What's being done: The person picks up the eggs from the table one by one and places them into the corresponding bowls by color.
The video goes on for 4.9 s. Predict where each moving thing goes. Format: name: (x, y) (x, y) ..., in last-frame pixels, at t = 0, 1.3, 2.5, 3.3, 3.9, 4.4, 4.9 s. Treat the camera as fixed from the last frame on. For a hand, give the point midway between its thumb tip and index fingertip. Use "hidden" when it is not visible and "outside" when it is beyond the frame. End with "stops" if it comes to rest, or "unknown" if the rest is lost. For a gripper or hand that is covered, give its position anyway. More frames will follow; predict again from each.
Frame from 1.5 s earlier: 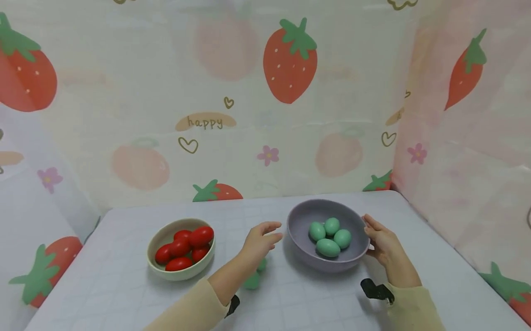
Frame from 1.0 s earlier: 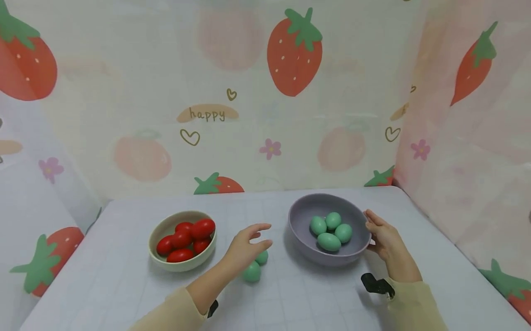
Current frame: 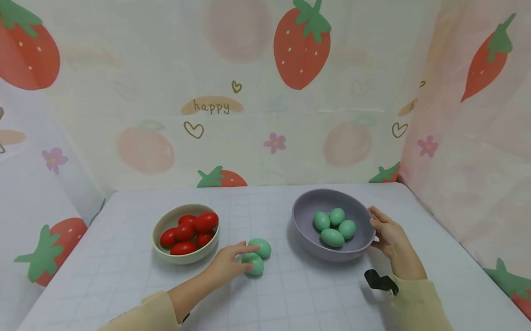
mint green egg: (253, 265) (252, 265) (244, 258) (257, 246) (273, 236) (287, 230) (303, 223)
left hand: (256, 252) (258, 258) (250, 252) (262, 239) (276, 229) (289, 223) (304, 218)

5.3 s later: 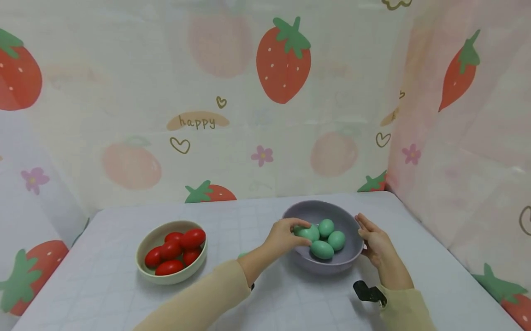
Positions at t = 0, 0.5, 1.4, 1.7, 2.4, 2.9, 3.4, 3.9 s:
mint green egg: (305, 235) (327, 248) (338, 257) (333, 260) (332, 256) (328, 253) stops
left hand: (305, 230) (325, 242) (336, 251) (331, 254) (330, 252) (320, 247) (300, 242) (277, 240)

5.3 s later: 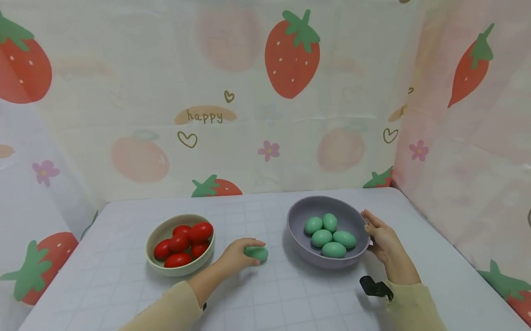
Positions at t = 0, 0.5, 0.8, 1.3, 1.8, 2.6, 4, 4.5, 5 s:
mint green egg: (256, 254) (258, 252) (259, 250) (258, 248) (260, 249) (276, 238) (337, 245) (347, 248) (343, 251)
left hand: (260, 248) (259, 246) (259, 244) (260, 242) (261, 242) (275, 231) (333, 238) (342, 241) (339, 244)

